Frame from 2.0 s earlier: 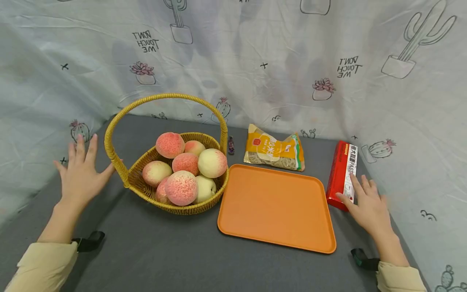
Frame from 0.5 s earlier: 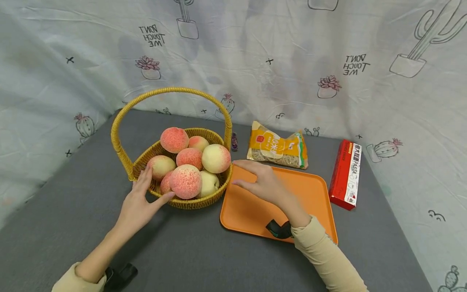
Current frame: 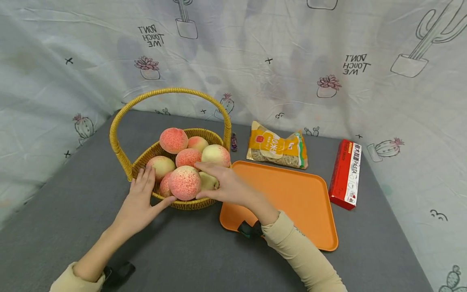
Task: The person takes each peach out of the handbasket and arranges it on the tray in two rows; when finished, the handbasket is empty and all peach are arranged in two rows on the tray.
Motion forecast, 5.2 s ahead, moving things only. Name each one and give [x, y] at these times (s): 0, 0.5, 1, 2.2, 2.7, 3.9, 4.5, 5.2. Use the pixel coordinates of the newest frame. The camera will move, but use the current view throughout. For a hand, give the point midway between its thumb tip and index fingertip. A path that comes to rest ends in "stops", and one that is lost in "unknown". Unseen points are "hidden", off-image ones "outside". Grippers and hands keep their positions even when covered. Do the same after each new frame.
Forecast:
pink and yellow peach: [185, 182] [184, 183] [196, 173] [251, 152] [246, 166] [242, 166] stops
right hand: [192, 182] [180, 184] [194, 174] [252, 150] [246, 162] [240, 163] [233, 155] [216, 156]

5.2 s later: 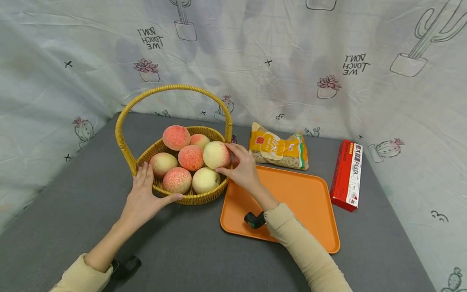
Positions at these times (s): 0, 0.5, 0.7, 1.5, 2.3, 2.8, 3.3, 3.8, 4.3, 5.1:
pink and yellow peach: [217, 155] [217, 156] [217, 156] [218, 158] [247, 158] [264, 162] [272, 167] [269, 172] stops
right hand: [217, 157] [214, 157] [214, 158] [215, 160] [248, 159] [265, 163] [272, 167] [268, 170] stops

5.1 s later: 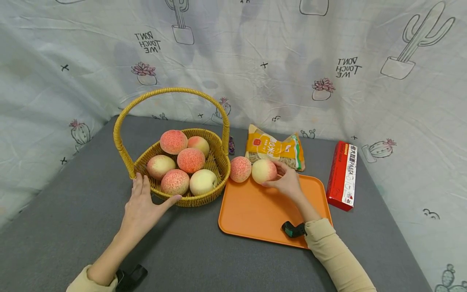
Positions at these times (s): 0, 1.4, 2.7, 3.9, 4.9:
pink and yellow peach: [264, 172] [263, 172] [297, 190] [264, 177] [262, 174]
right hand: [265, 173] [268, 164] [293, 190] [266, 175] [264, 166]

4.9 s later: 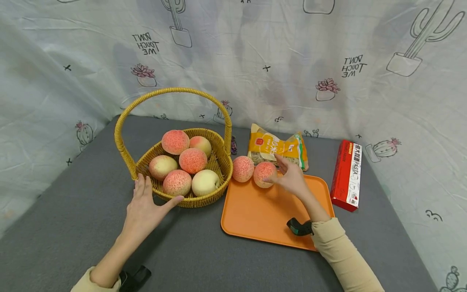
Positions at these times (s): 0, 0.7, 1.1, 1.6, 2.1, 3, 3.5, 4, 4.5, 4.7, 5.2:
pink and yellow peach: [206, 182] [206, 182] [206, 182] [203, 183] [203, 183] [207, 178] [210, 172] [228, 163] [252, 162] [263, 162] [284, 166]
right hand: [267, 167] [226, 168] [203, 175] [197, 187] [198, 185] [200, 175] [206, 169] [226, 159] [254, 158] [264, 159] [286, 164]

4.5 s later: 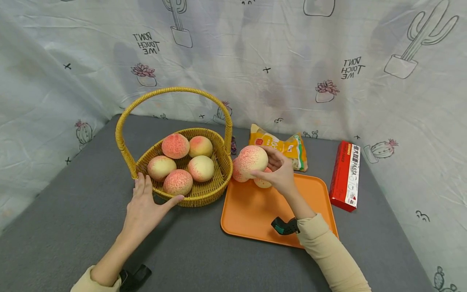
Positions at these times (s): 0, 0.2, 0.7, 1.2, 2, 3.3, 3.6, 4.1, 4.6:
pink and yellow peach: [252, 161] [263, 162] [283, 166] [294, 171] [291, 177] [301, 182] [294, 180] [291, 178] [290, 178]
right hand: [254, 158] [264, 159] [286, 164] [297, 169] [292, 174] [303, 183] [296, 180] [293, 179] [293, 177]

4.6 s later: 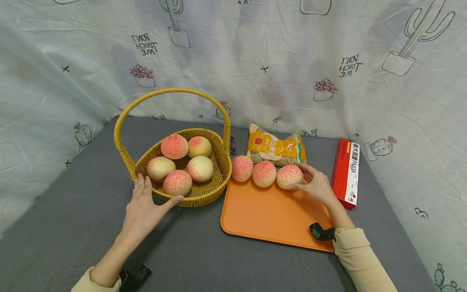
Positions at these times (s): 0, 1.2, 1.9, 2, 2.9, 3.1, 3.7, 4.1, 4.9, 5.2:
pink and yellow peach: [200, 169] [200, 169] [200, 169] [200, 169] [198, 169] [202, 169] [206, 170] [207, 170] [210, 165] [215, 168]
right hand: [293, 176] [243, 162] [207, 167] [203, 167] [190, 168] [193, 168] [199, 172] [198, 170] [208, 162] [214, 165]

